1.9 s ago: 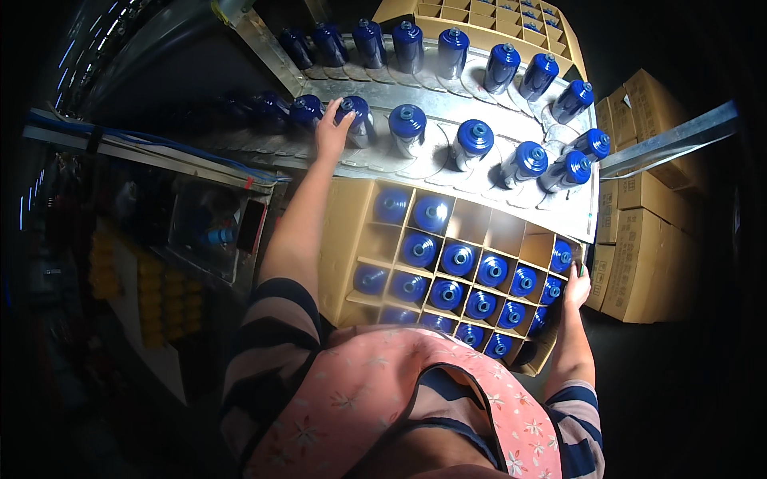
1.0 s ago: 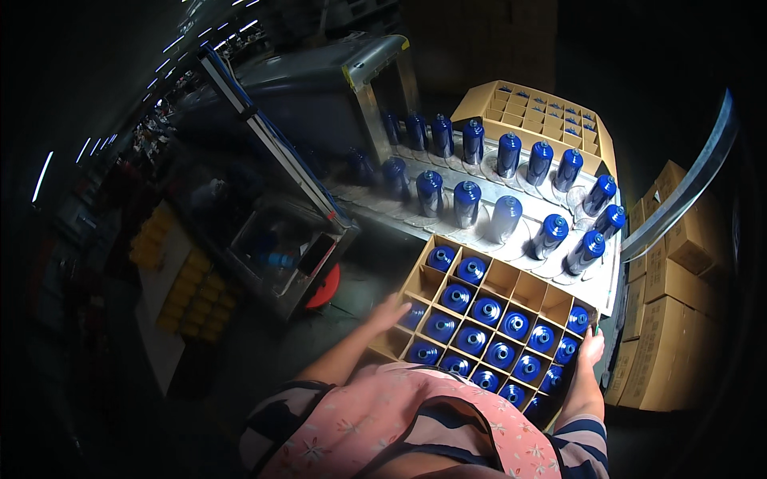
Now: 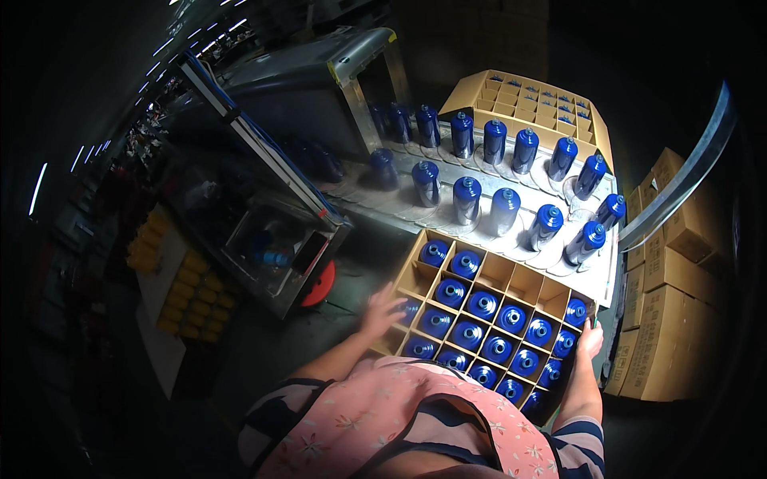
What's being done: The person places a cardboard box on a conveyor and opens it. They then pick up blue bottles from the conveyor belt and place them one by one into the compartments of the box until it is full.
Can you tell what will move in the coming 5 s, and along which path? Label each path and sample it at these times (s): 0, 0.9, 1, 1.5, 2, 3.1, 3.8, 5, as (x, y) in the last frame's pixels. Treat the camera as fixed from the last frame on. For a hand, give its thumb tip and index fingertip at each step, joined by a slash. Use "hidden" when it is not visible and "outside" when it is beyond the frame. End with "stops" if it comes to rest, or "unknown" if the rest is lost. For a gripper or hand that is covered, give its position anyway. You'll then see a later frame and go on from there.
blue bottle: (407, 311) (395, 256) (385, 214) (404, 164) (478, 160) (478, 160) (493, 193) (539, 214)
left hand: (403, 315)/(405, 298) (372, 255)/(375, 237) (360, 212)/(360, 194) (392, 161)/(384, 153) (459, 158)/(460, 144) (502, 184)/(500, 172) (498, 191)/(499, 176) (406, 311)/(391, 303)
right hand: (590, 318)/(595, 320) (588, 309)/(592, 314) (588, 308)/(594, 313) (586, 318)/(591, 323) (574, 306)/(578, 314) (576, 302)/(582, 304) (581, 306)/(587, 309) (598, 316)/(605, 318)

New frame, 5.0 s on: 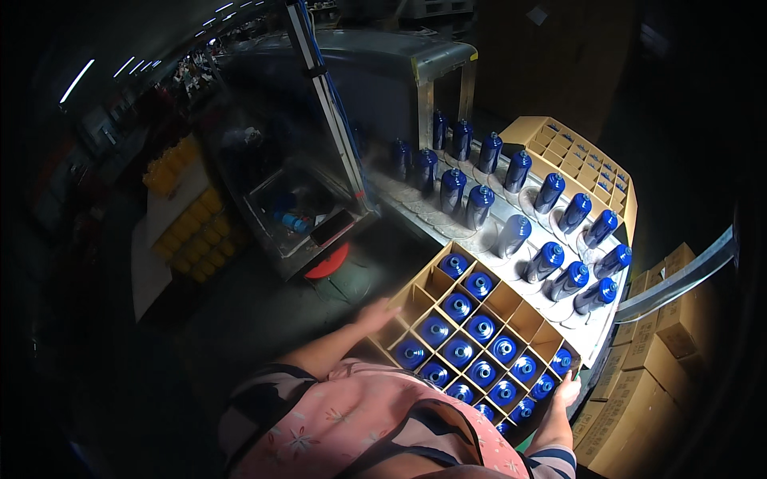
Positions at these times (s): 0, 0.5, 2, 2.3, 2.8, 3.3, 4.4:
blue bottle: (435, 329) (435, 329) (435, 329) (435, 329) (435, 329) (425, 308) (584, 272)
left hand: (403, 310)/(390, 299) (396, 302)/(387, 296) (396, 309)/(405, 293) (409, 310)/(420, 295) (418, 316)/(431, 308) (417, 310)/(426, 302) (556, 225)/(564, 214)
right hand: (572, 369)/(578, 374) (569, 365)/(575, 370) (558, 362)/(561, 368) (560, 355)/(564, 361) (562, 356)/(566, 361) (558, 350)/(564, 355) (552, 352)/(556, 356)

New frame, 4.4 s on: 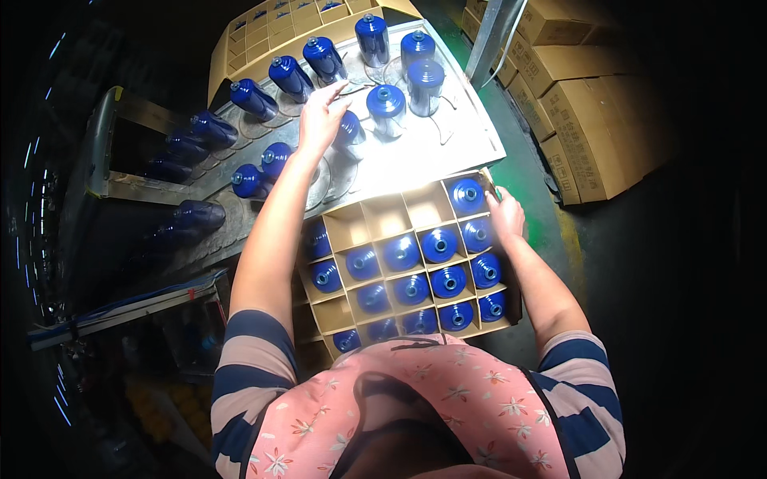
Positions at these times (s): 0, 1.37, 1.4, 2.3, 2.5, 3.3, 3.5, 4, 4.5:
blue bottle: (316, 241) (316, 241) (316, 241) (305, 238) (287, 201) (339, 152) stops
left hand: (347, 105)/(342, 85) (332, 305)/(324, 291) (329, 296)/(319, 282) (296, 241)/(291, 225) (263, 214)/(256, 193) (280, 150)/(257, 138) (287, 158)/(267, 146) (308, 155)/(298, 141) (279, 178)/(265, 163)
right hand: (489, 194)/(497, 189) (500, 186)/(511, 177) (501, 186)/(511, 178) (490, 189)/(498, 183) (494, 191)/(503, 185) (501, 189)/(510, 182) (512, 195)/(519, 192) (505, 191)/(515, 186) (502, 188)/(511, 183)

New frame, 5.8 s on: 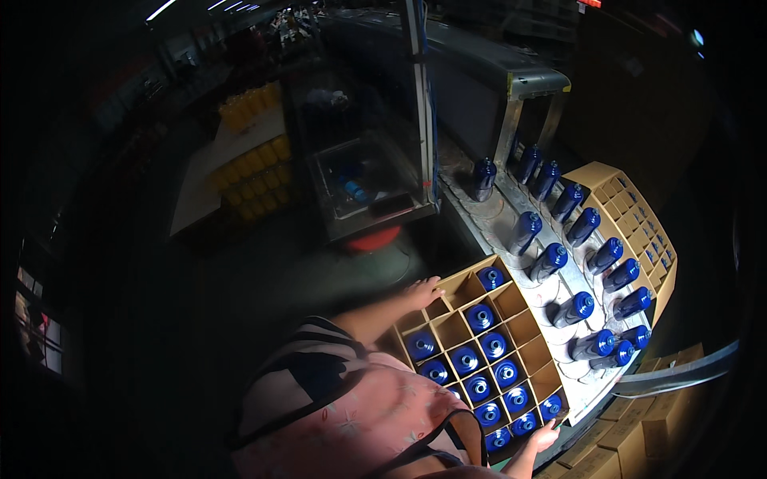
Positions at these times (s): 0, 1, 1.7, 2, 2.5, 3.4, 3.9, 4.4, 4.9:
blue bottle: (490, 279) (490, 279) (484, 239) (542, 208) (568, 243) (608, 292) stops
blue bottle: (481, 317) (481, 317) (481, 317) (481, 317) (481, 317) (487, 288) (527, 201) (542, 230) (542, 230)
blue bottle: (550, 407) (550, 407) (550, 407) (550, 407) (550, 407) (550, 407) (550, 407) (561, 382) (567, 361)
left hand: (442, 291)/(435, 278) (458, 278)/(472, 274) (465, 246)/(478, 240) (506, 189)/(518, 178) (547, 246)/(556, 235) (467, 285)/(477, 280) (511, 189)/(515, 180) (492, 245)/(501, 240) (453, 263)/(464, 260)
right hand: (556, 418)/(558, 424) (536, 425)/(537, 433) (539, 395)/(540, 405) (541, 390)/(543, 397) (540, 389)/(542, 397) (553, 393)/(554, 399) (562, 391)/(567, 391) (546, 389)/(554, 388) (562, 372)/(567, 376)

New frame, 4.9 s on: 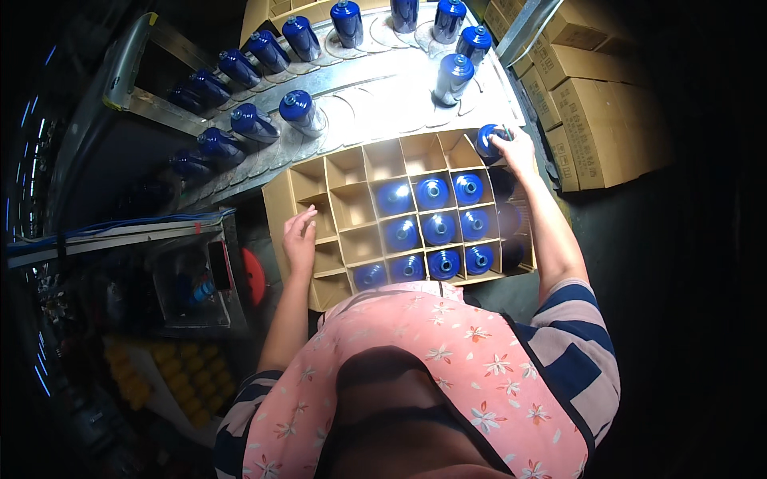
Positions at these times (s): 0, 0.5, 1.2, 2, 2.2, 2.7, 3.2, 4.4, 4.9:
blue bottle: (490, 143) (440, 63) (478, 14) (478, 14) (478, 14) (478, 14) hidden hidden hidden
blue bottle: (394, 196) (390, 198) (392, 174) (475, 50) (482, 64) (482, 64) (482, 64) hidden hidden
left hand: (316, 222)/(317, 209) (387, 207)/(396, 191) (371, 184)/(377, 165) (449, 58)/(447, 41) (390, 47)/(384, 31) (393, 76)/(393, 63) (321, 152)/(314, 139) (317, 219)/(312, 219) (315, 220)/(308, 219)
right hand: (493, 135)/(500, 129) (437, 60)/(445, 54) (507, 153)/(508, 146) (506, 161)/(507, 151) (508, 161)/(511, 153) (509, 160)/(512, 152) (518, 158)/(519, 150) (533, 153)/(532, 152) (526, 150)/(525, 148)

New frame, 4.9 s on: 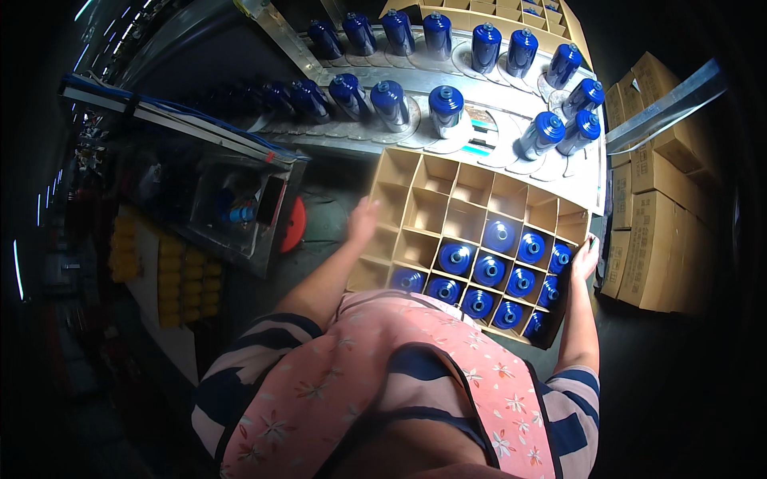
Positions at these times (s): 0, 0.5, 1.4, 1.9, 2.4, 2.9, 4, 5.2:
left hand: (378, 203)/(372, 199) (311, 106)/(305, 103) (397, 89)/(387, 83) (435, 106)/(409, 99) (395, 218)/(382, 215) (400, 206)/(393, 201) (407, 210)/(402, 207) (425, 117)/(428, 104)
right hand: (590, 237)/(589, 235) (591, 239)/(589, 239) (608, 267)/(611, 264) (607, 254)/(607, 249) (603, 246)/(601, 242) (599, 246)/(598, 244) (609, 264)/(607, 264) (584, 243)/(584, 246)

